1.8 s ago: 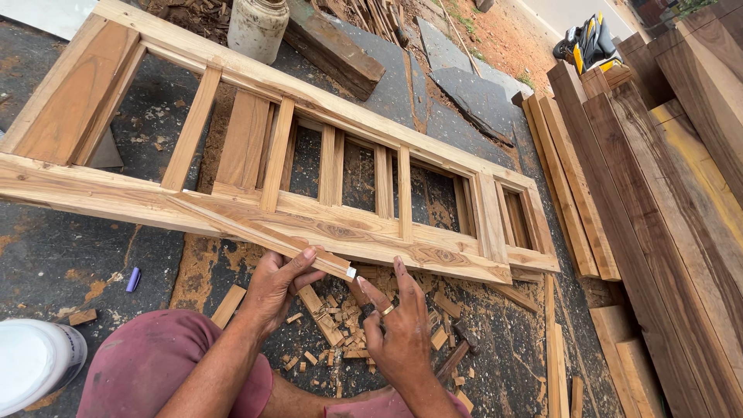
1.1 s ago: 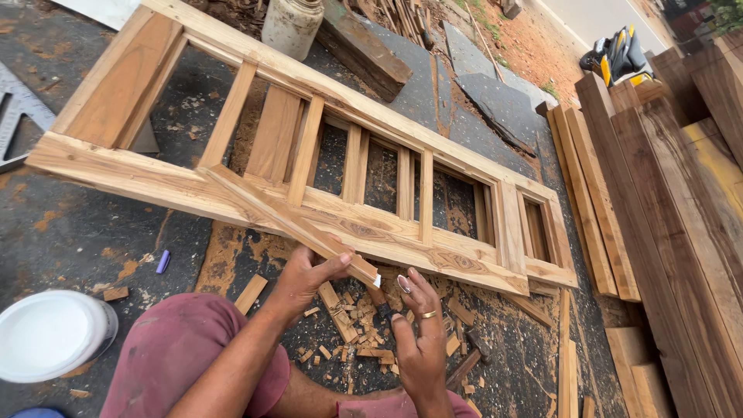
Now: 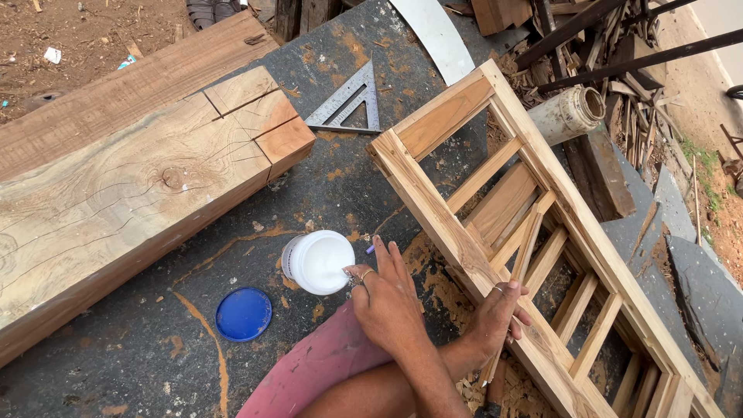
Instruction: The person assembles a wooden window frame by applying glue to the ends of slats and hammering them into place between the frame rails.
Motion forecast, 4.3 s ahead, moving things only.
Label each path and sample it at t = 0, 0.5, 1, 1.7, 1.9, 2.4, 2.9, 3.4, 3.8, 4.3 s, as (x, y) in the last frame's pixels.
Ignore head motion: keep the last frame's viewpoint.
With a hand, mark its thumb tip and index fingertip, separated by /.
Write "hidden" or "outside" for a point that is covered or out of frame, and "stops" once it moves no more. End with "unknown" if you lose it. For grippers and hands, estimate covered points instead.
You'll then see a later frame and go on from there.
short wooden slat: (514, 284) (523, 268) (525, 300) (539, 299) (544, 305) (545, 305) (542, 301) (467, 290) (471, 284) (471, 282)
left hand: (511, 283)/(524, 295) (511, 301)/(518, 315) (508, 306)/(525, 339) (525, 315)/(527, 329) (528, 321)/(529, 330) (527, 322)/(529, 335) (524, 320)/(519, 333) (471, 269)/(482, 292) (474, 269)/(486, 293) (477, 271)/(485, 293)
right hand: (365, 289)/(354, 270) (473, 311)/(460, 273) (609, 302)/(587, 266) (614, 345)/(607, 305) (639, 328)/(627, 291) (621, 332)/(619, 291) (617, 352)/(617, 308) outside/(545, 408) outside/(518, 400) outside/(510, 401)

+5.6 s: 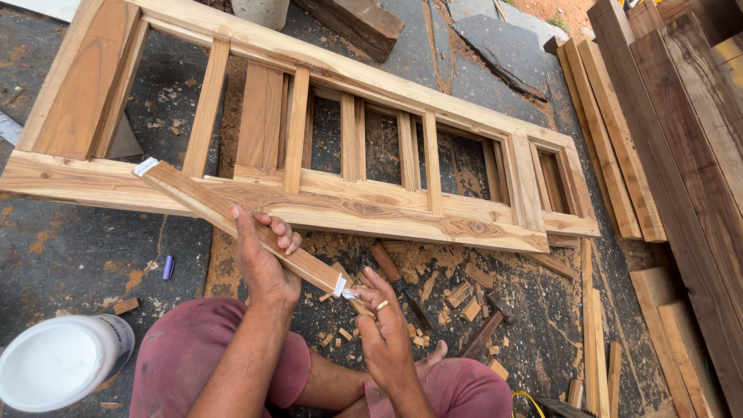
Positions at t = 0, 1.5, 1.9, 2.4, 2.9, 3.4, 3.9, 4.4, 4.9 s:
short wooden slat: (244, 229) (346, 219) (342, 218) (347, 246) (504, 169) (493, 166) stops
left hand: (231, 212)/(263, 223) (358, 235)/(347, 244) (354, 240)/(351, 235) (341, 239)/(340, 245) (496, 166)/(479, 155) (485, 165)/(467, 153) stops
right hand: (366, 317)/(353, 292) (387, 219)/(376, 177) (368, 229)/(367, 177) (507, 232)/(512, 243) (585, 280)/(571, 272) (569, 282)/(557, 274) (567, 279)/(555, 271) (560, 278)/(549, 271) (565, 283)/(556, 275)

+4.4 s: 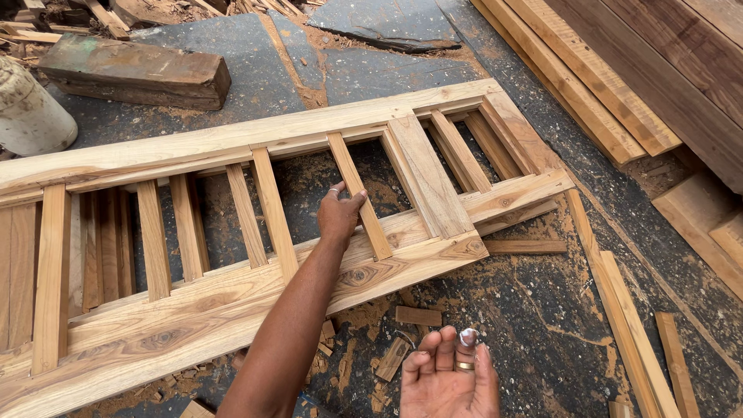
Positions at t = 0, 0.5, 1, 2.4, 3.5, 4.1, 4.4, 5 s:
left hand: (364, 194)/(344, 183) (366, 195)/(346, 183) (367, 208)/(345, 201) outside outside outside outside outside
right hand: (485, 347)/(465, 340) (490, 355)/(474, 345) (485, 344)/(468, 330) outside outside outside outside outside

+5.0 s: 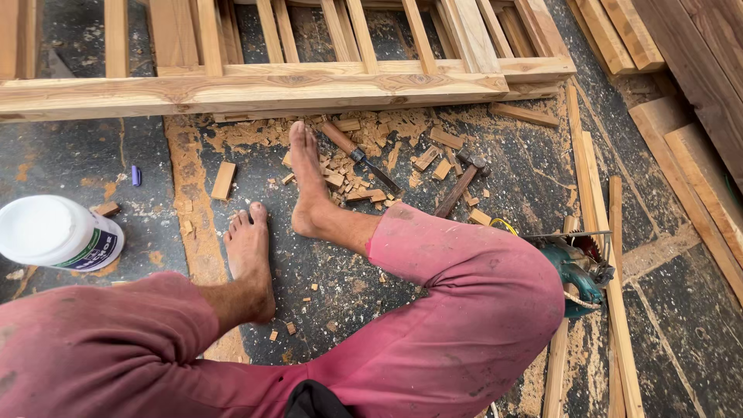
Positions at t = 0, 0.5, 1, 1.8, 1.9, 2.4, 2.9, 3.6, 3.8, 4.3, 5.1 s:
left hand: (271, 300)/(237, 232) (227, 307)/(202, 282) (219, 292)/(208, 287) (385, 264)/(387, 257) (384, 270)/(385, 263) (385, 257)/(381, 252) (397, 230)/(403, 239) (402, 223)/(393, 231) (400, 218)/(398, 218) (404, 215)/(410, 223) (407, 193)/(409, 209)
right hand: (266, 161)/(312, 138) (351, 249)/(360, 255) (407, 262)/(417, 256) (404, 247)/(406, 241) (403, 247)/(406, 243) (404, 255)/(410, 250) (415, 235)/(426, 231) (422, 224)/(426, 225) (408, 253)/(413, 246) (409, 263)/(415, 255) (409, 252)/(414, 247)

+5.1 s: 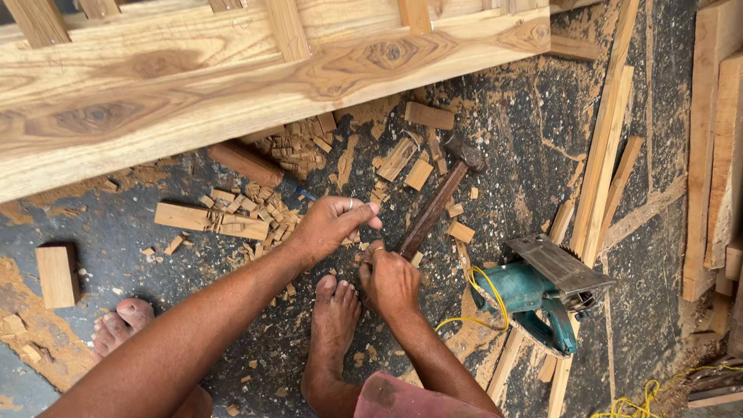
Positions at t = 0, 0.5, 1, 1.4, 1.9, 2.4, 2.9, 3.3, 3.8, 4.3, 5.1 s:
wooden-handled ball-peen hammer: (433, 212) (433, 212) (433, 212) (433, 212) (442, 186) (440, 213) (529, 175) (495, 109) (489, 79) (490, 90) (486, 130)
small metal nail: hidden (412, 210) (452, 137) outside outside outside outside outside outside (431, 1) (421, 14)
left hand: (375, 208)/(375, 228) (393, 224)/(403, 204) (447, 135)/(457, 121) outside outside outside outside outside (421, 2)/outside outside (416, 16)/(410, 16)
right hand: (366, 263)/(374, 257) (416, 214)/(426, 206) (462, 143)/(469, 121) (493, 55)/(470, 55) (485, 152)/(486, 155) (415, 219)/(443, 218) (486, 209)/(511, 193) (477, 156)/(523, 123) (470, 132)/(518, 91) (471, 136)/(512, 97) (465, 158)/(504, 136)

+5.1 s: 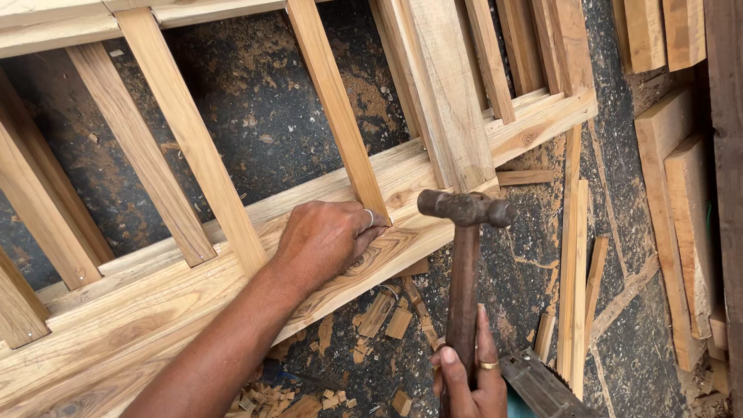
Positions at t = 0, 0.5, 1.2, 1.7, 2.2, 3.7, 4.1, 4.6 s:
wooden-handled ball-peen hammer: (463, 296) (434, 308) (448, 316) (446, 321) (446, 317) (441, 321) (431, 319) (546, 110)
small metal nail: (387, 226) (386, 229) (393, 226) (383, 204) (395, 221) (386, 230) (383, 228) hidden
left hand: (382, 232)/(377, 227) (382, 231)/(377, 227) (376, 228)/(392, 223) (381, 205)/(376, 205) (389, 220)/(394, 212) (382, 233)/(395, 177) (382, 232)/(393, 174) (353, 180)/(334, 166)
right hand: (450, 346)/(482, 306) (426, 362)/(455, 321) (435, 361)/(469, 332) (433, 361)/(465, 330) (431, 361)/(464, 329) (435, 378)/(465, 334) (431, 377)/(456, 335) (479, 161)/(514, 123)

